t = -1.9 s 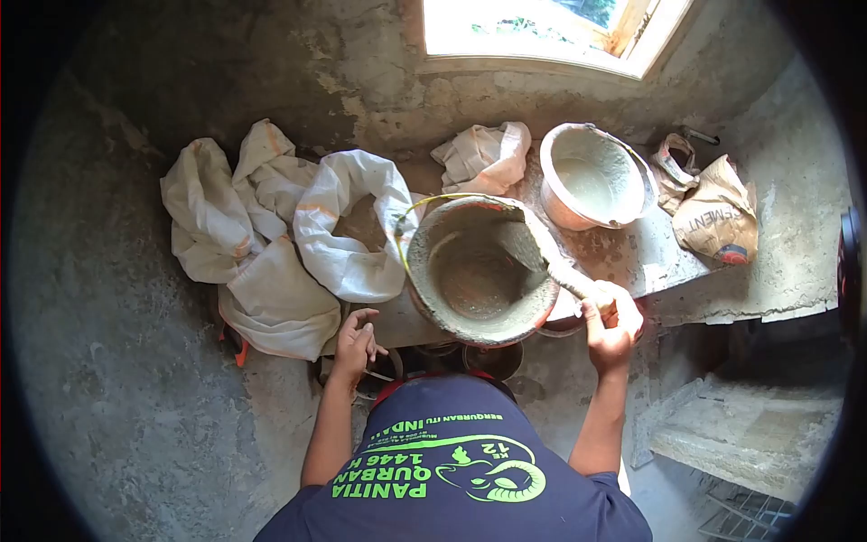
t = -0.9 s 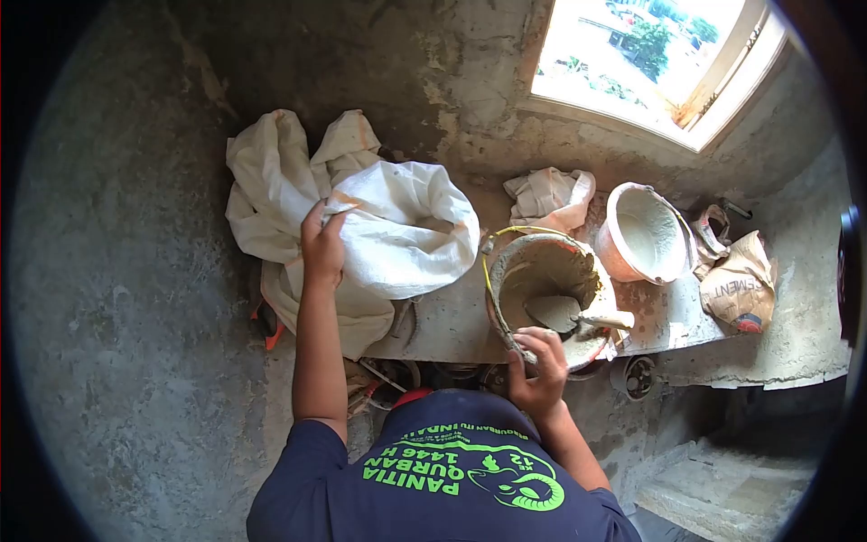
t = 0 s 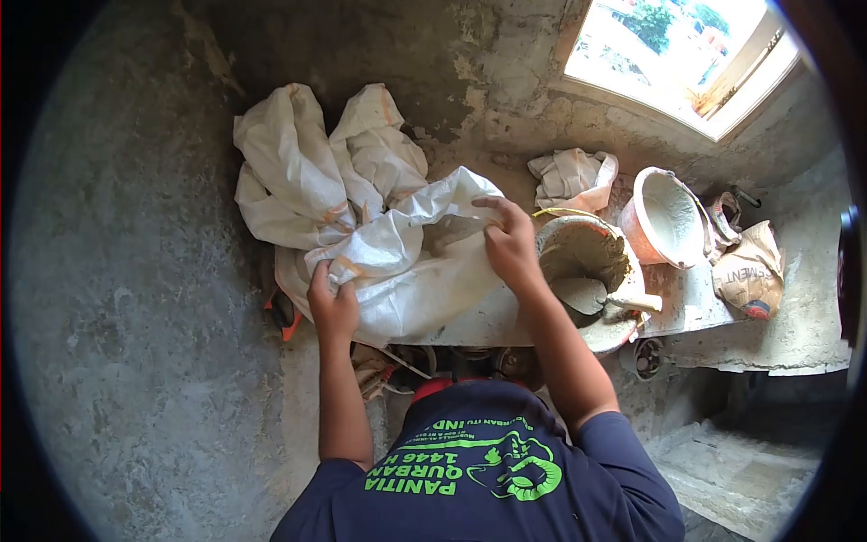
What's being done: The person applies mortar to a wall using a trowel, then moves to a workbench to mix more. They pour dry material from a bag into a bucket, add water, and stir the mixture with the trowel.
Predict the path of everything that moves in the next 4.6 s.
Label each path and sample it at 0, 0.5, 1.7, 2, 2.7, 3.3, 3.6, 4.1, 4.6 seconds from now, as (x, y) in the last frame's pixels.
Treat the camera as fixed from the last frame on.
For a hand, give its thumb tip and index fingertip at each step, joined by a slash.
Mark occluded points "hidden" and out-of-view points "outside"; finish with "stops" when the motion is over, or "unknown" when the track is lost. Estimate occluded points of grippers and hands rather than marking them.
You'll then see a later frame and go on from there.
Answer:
white woven sack of sand: (410, 257) (453, 284) (452, 294) (460, 282) (442, 313) (448, 313) (475, 325) (427, 327) (429, 308)
small pale stone: hidden hidden (476, 183) (478, 195) (480, 216) (480, 216) (480, 216) (480, 216) hidden
left hand: (346, 282)/(341, 262) (421, 273)/(421, 216) (408, 286)/(407, 261) (412, 267)/(413, 248) (382, 273)/(388, 268) (385, 268)/(401, 236) (431, 348)/(441, 304) (372, 314)/(370, 299) (366, 274)/(370, 253)
right hand: (492, 229)/(480, 202) (497, 279)/(489, 249) (499, 193)/(500, 174) (450, 300)/(446, 289) (476, 332)/(479, 306) (523, 340)/(539, 313) (434, 367)/(439, 293) (403, 338)/(374, 307) (462, 293)/(437, 222)

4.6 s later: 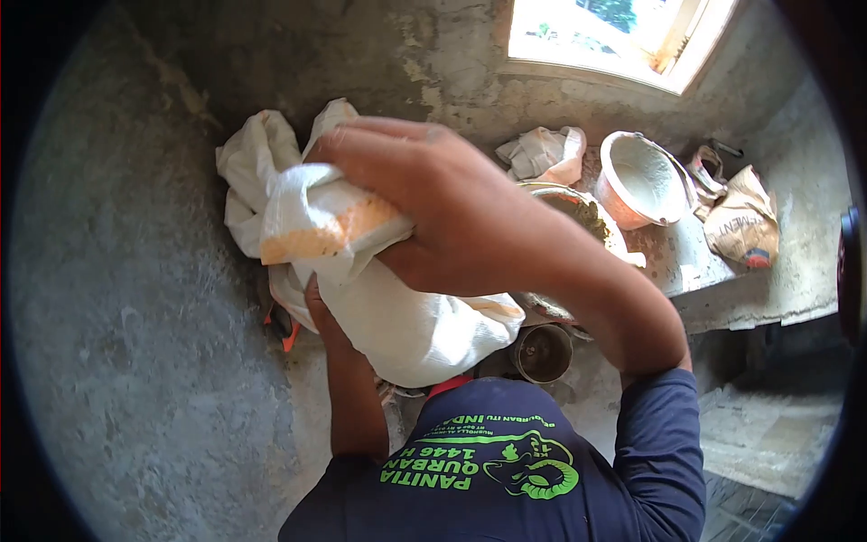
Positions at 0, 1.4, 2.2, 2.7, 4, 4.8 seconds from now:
white woven sack of sand: (393, 285) (552, 185) (560, 226) (568, 215) (563, 221) (444, 146)
left hand: (338, 265)/(340, 246) (489, 197)/(483, 194) (602, 184)/(608, 176) (644, 176)/(647, 167) (570, 179)/(569, 172) (383, 204)/(379, 195)
right hand: (376, 238)/(333, 176) (699, 179)/(693, 168) (646, 246)/(649, 236) (657, 240)/(663, 242) (658, 245)/(662, 236) (514, 192)/(507, 158)

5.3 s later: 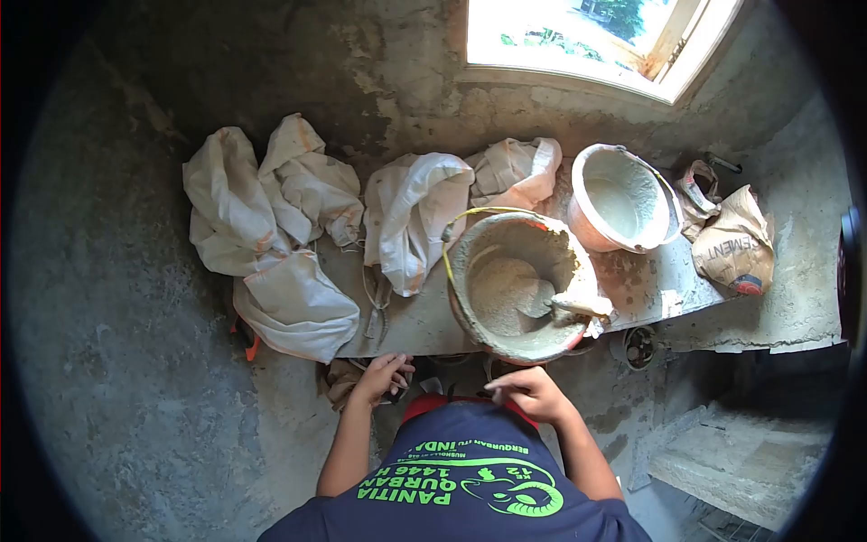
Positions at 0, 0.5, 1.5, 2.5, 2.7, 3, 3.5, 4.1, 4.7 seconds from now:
mortar-caked bucket with yellow handle: (522, 286) (522, 286) (522, 286) (516, 283) (523, 289) (559, 307) (694, 305) (700, 280) (704, 275)
wooden-handled trowel: (555, 302) (555, 302) (533, 279) (545, 283) (549, 288) (572, 299) (687, 304) (700, 285) (707, 284)
left hand: (402, 354)/(410, 358) (444, 334)/(449, 328) (425, 320)/(443, 316) (423, 292)/(454, 273) (427, 302)/(455, 276) (465, 348)/(492, 312) (676, 355)/(673, 321) (684, 273)/(684, 269) (692, 282)/(681, 273)
right hand: (509, 396)/(491, 389) (597, 397)/(582, 388) (551, 299)/(556, 289) (580, 286)/(583, 279) (585, 291)/(590, 283) (623, 296)/(622, 287) (729, 294)/(722, 286) (732, 284)/(729, 279) (736, 288)/(736, 284)

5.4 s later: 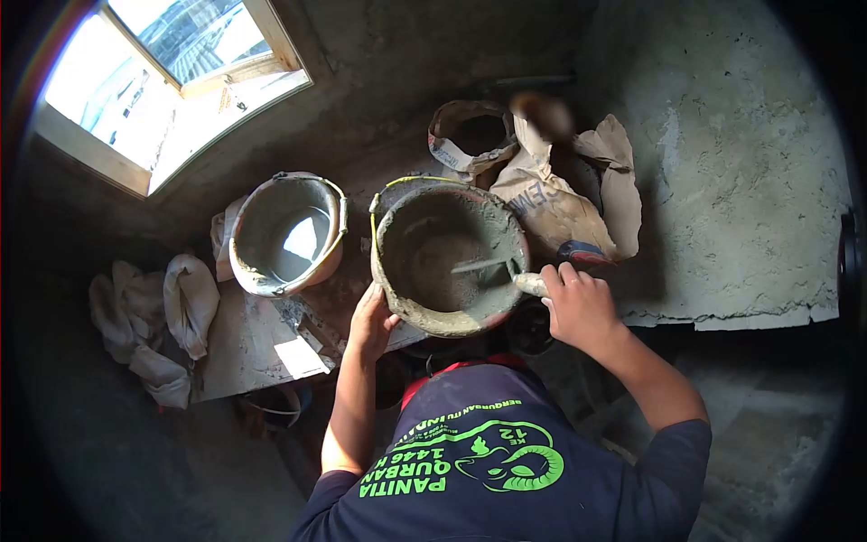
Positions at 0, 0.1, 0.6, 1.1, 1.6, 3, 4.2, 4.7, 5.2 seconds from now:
wooden-handled trowel: (508, 272) (510, 270) (606, 211) (611, 175) (583, 204) (625, 174) (478, 270) (516, 220) (601, 178)
left hand: (379, 286)/(391, 272) (380, 294)/(394, 278) (402, 323)/(421, 302) (405, 327)/(419, 302) (392, 322)/(417, 299) (384, 319)/(409, 296) (373, 318)/(402, 298) (363, 309)/(393, 293) (363, 317)/(387, 304)
right hand: (549, 298)/(553, 278) (557, 298)/(559, 276) (657, 263)/(657, 233) (628, 213)/(630, 195) (589, 212)/(599, 213) (661, 179)/(652, 195) (508, 292)/(505, 269) (571, 274)/(560, 232) (610, 205)/(612, 190)

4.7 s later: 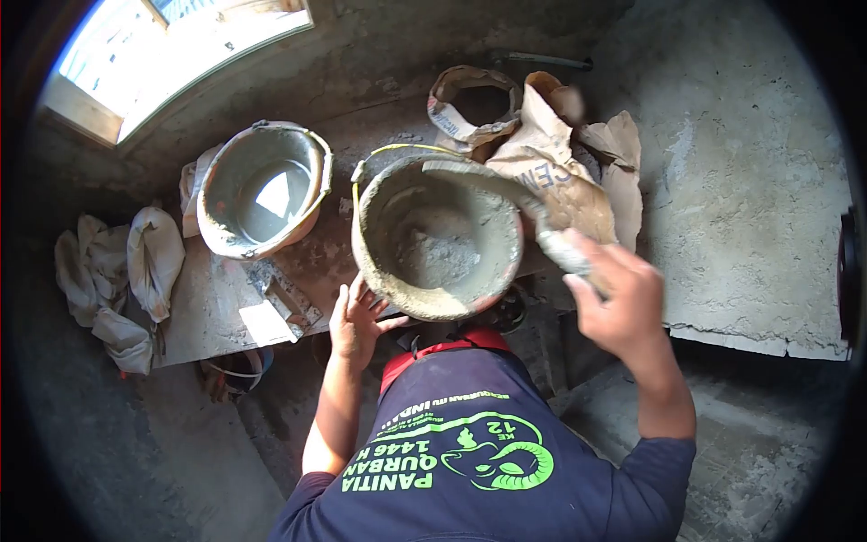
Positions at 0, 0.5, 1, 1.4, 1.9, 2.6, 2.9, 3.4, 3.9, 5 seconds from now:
wooden-handled trowel: (531, 213) (607, 177) (607, 178) (589, 195) (596, 201) (641, 169) (610, 164) (489, 242) (472, 224) (481, 225)
left hand: (341, 285)/(374, 269) (339, 293)/(365, 280) (334, 289)/(322, 274) (347, 304)/(355, 290) (350, 272)/(363, 272) (338, 280)/(355, 272) (341, 288)/(356, 280) (326, 304)/(342, 297) (343, 247)/(363, 240) (359, 242)/(387, 219)
right hand: (580, 280)/(578, 235) (613, 206)/(616, 191) (612, 200)/(617, 190) (595, 200)/(597, 206) (606, 205)/(597, 212) (690, 195)/(670, 192) (677, 194)/(650, 188) (516, 261)/(508, 246) (492, 263)/(498, 237) (499, 263)/(502, 247)

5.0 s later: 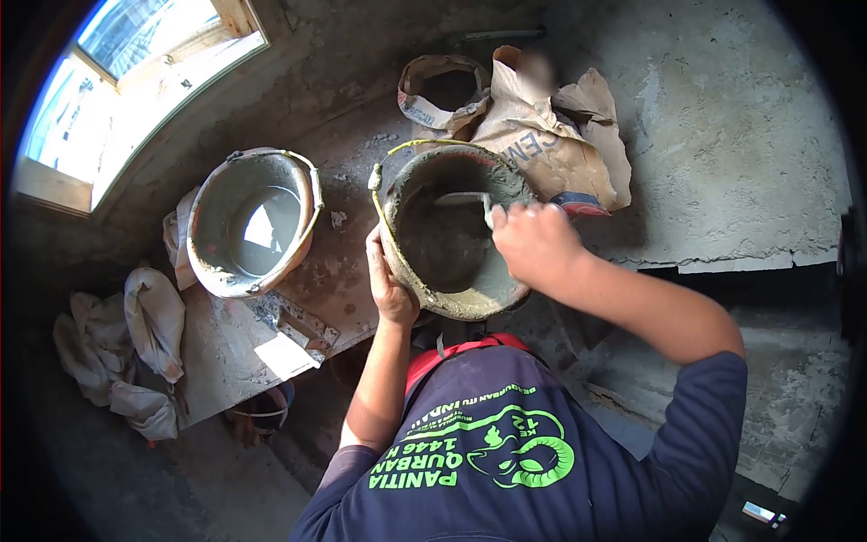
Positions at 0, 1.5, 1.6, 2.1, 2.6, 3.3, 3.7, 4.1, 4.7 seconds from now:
mortar-caked bucket with yellow handle: (458, 232) (478, 227) (477, 228) (480, 228) (459, 238) (417, 238) stops
wooden-handled trowel: (485, 205) (487, 252) (502, 264) (522, 228) (495, 269) (473, 242) (476, 239) (470, 242) (488, 240)
left hand: (369, 248)/(390, 220) (418, 247)/(415, 227) (412, 246)/(411, 228) (417, 253)/(413, 233) (382, 257)/(381, 240) (324, 262)/(338, 237) (336, 335)/(299, 321) (242, 344)/(222, 332) (237, 310)/(239, 296)
right hand: (511, 237)/(511, 221) (518, 293)/(515, 275) (531, 297)/(529, 281) (545, 241)/(546, 230) (516, 262)/(509, 264) (514, 271)/(502, 250) (506, 242)/(499, 206) (502, 279)/(496, 260) (264, 172)/(278, 154)

